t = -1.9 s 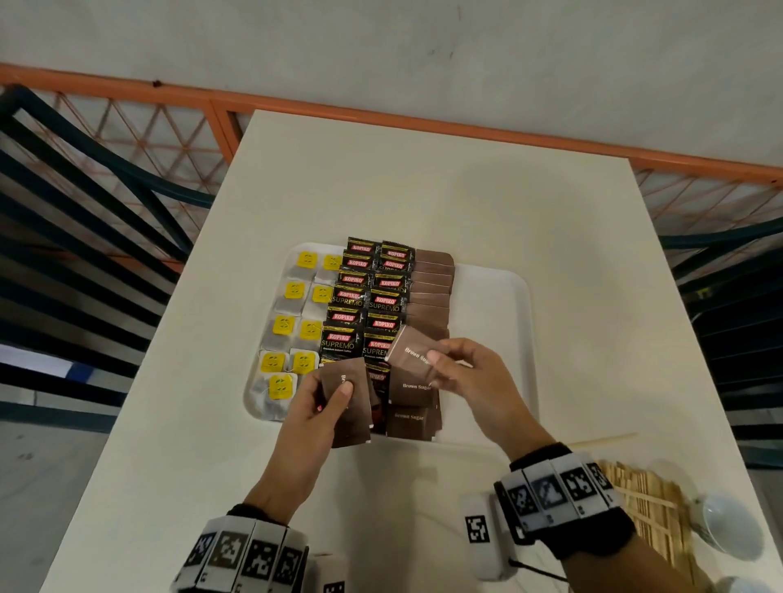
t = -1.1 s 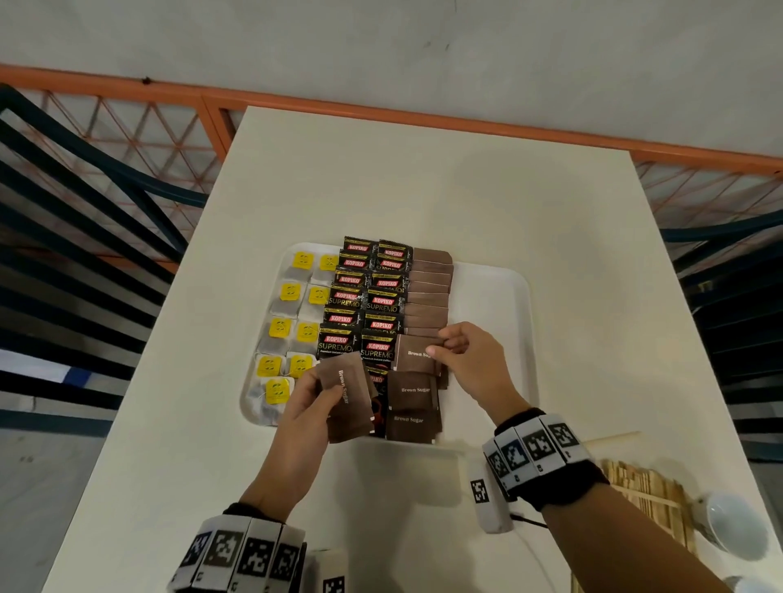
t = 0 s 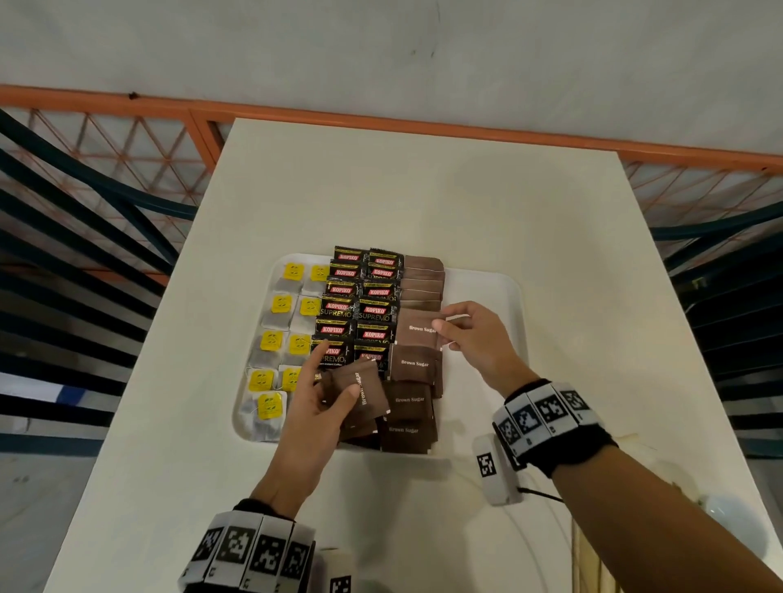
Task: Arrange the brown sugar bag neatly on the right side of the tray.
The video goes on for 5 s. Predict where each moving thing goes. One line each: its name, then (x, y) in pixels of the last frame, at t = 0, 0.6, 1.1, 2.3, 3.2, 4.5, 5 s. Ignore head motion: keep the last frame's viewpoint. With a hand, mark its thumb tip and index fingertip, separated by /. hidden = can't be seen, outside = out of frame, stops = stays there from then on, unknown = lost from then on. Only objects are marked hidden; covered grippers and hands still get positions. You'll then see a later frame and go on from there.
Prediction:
brown sugar packet: (363, 390) (379, 381) (385, 364) hidden hidden (416, 344) (416, 344)
brown sugar packet: hidden hidden hidden (364, 379) (399, 333) (423, 266) (420, 268)
stack of brown sugar packets: (349, 399) (356, 383) (344, 380) (352, 370) (383, 351) (411, 289) (419, 286)
left hand: (354, 386)/(329, 338) (371, 375)/(356, 350) (343, 368)/(337, 345) (356, 369)/(345, 344) (390, 355)/(389, 335) (395, 277)/(400, 271) (402, 279)/(404, 282)
right hand: (435, 321)/(440, 314) (391, 345)/(388, 343) (408, 354)/(399, 351) (401, 333)/(403, 341) (398, 343)/(387, 326) (435, 255)/(434, 251) (451, 259)/(448, 259)

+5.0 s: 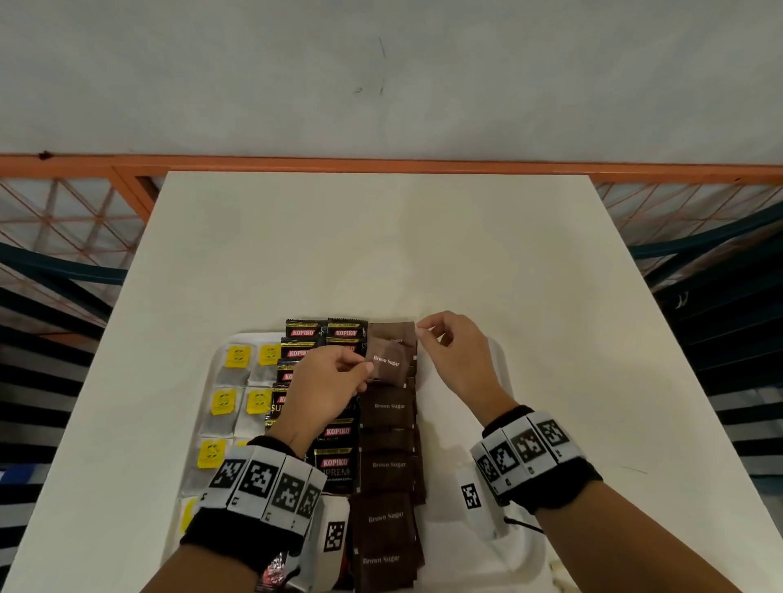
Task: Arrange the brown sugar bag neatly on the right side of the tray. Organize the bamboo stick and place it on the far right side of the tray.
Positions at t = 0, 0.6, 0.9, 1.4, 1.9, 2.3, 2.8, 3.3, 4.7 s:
left hand: (367, 359)/(369, 360) (385, 412)/(394, 403) outside/(522, 585) outside/(618, 564) (599, 579)/(593, 572) outside/(583, 577) outside outside outside
right hand: (422, 327)/(419, 327) (484, 427)/(476, 424) (564, 591)/(557, 589) outside outside outside outside outside outside

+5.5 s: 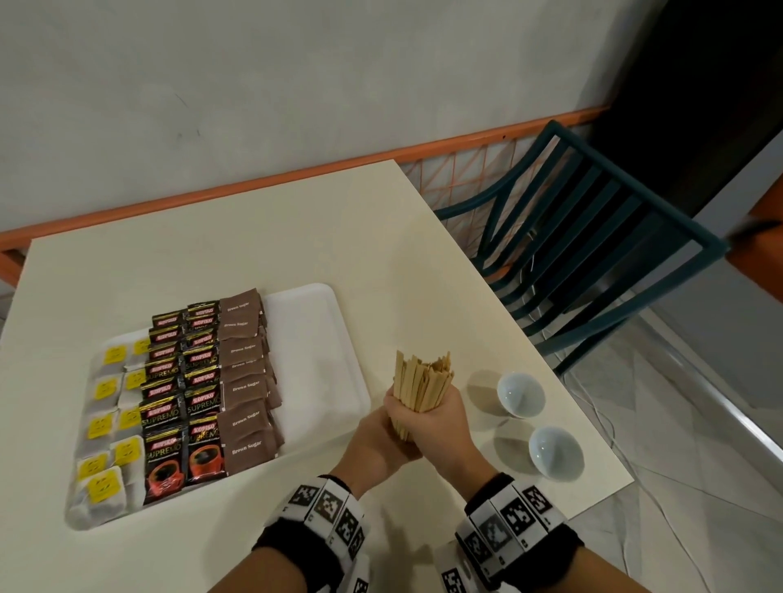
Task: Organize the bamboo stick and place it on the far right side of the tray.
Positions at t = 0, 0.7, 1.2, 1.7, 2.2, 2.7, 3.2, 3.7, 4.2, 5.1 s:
bundle of bamboo sticks: (418, 395) hidden hidden (408, 340) (333, 403) (298, 469) (302, 443) (305, 419) (308, 397) (310, 358)
left hand: (409, 407)/(428, 417) (432, 404)/(445, 388) (443, 389)/(447, 364) (327, 355)/(378, 360) (236, 356)/(295, 343) (307, 448)/(316, 429) (316, 450)/(328, 428) (293, 427)/(299, 387) (300, 379)/(305, 376) (296, 345)/(303, 352)
right hand: (388, 397)/(393, 393) (408, 387)/(393, 389) (387, 400)/(385, 401) (358, 354)/(366, 348) (289, 429)/(290, 411) (271, 488)/(269, 477) (303, 455)/(283, 494) (269, 485)/(260, 484) (270, 414)/(271, 402) (308, 355)/(315, 361)

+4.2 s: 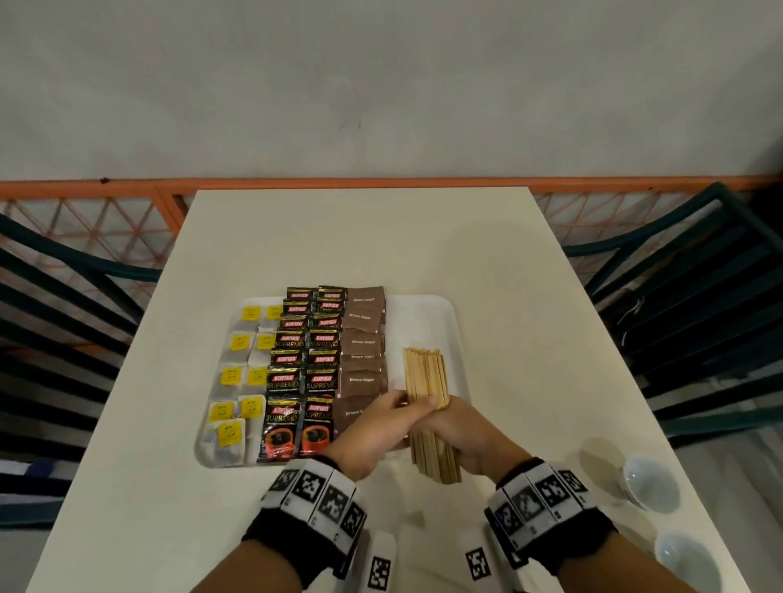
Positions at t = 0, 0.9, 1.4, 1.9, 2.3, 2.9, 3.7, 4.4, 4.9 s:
bundle of bamboo sticks: (431, 413) (422, 382) (422, 382) (422, 379) (422, 378) (373, 250) stops
white tray: (340, 375) (340, 375) (340, 375) (340, 375) (340, 375) (341, 375) (339, 369) (320, 285) (308, 251)
left hand: (433, 394)/(432, 391) (419, 354)/(422, 362) (421, 376)/(410, 362) (410, 409)/(424, 398) (417, 415)/(424, 406) (308, 460)/(273, 430) (223, 462)/(213, 435) (227, 346)/(217, 319) (224, 300)/(220, 277)
right hand: (395, 419)/(394, 406) (426, 367)/(427, 373) (450, 379)/(457, 366) (436, 408)/(439, 403) (433, 413)/(436, 406) (441, 449)/(466, 396) (438, 450)/(450, 416) (407, 336)/(414, 317) (388, 294)/(389, 279)

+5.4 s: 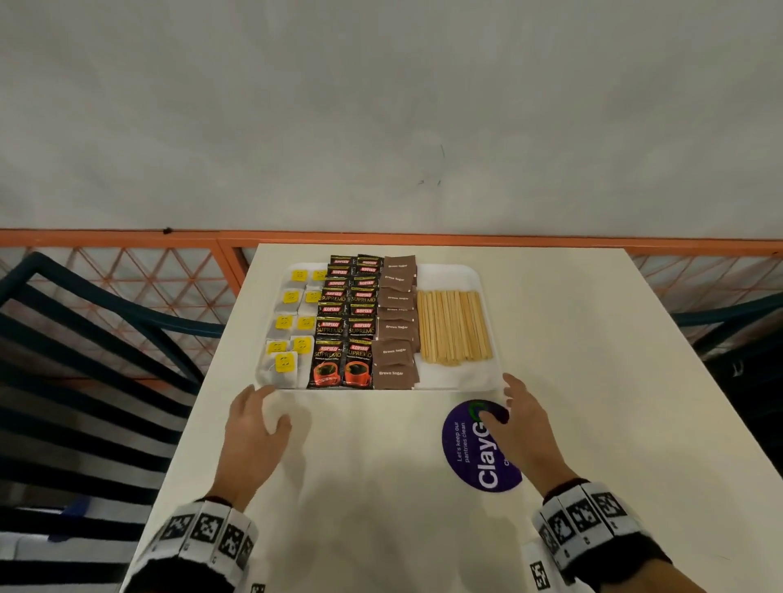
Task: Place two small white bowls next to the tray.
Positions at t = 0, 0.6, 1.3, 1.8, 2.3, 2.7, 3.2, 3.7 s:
small white bowl: outside outside outside outside (559, 454) (532, 377) (522, 339) (526, 338)
small white bowl: outside outside outside outside (675, 414) (566, 317) (525, 299) (516, 293)
left hand: (283, 423)/(272, 394) outside outside outside/(780, 584) (589, 479)/(551, 413) (552, 394)/(526, 343) (539, 354)/(506, 305) (543, 351)/(510, 307)
right hand: (481, 415)/(501, 378) outside outside outside (657, 444)/(657, 393) (553, 336)/(563, 307) (513, 318)/(524, 300) (507, 311)/(517, 296)

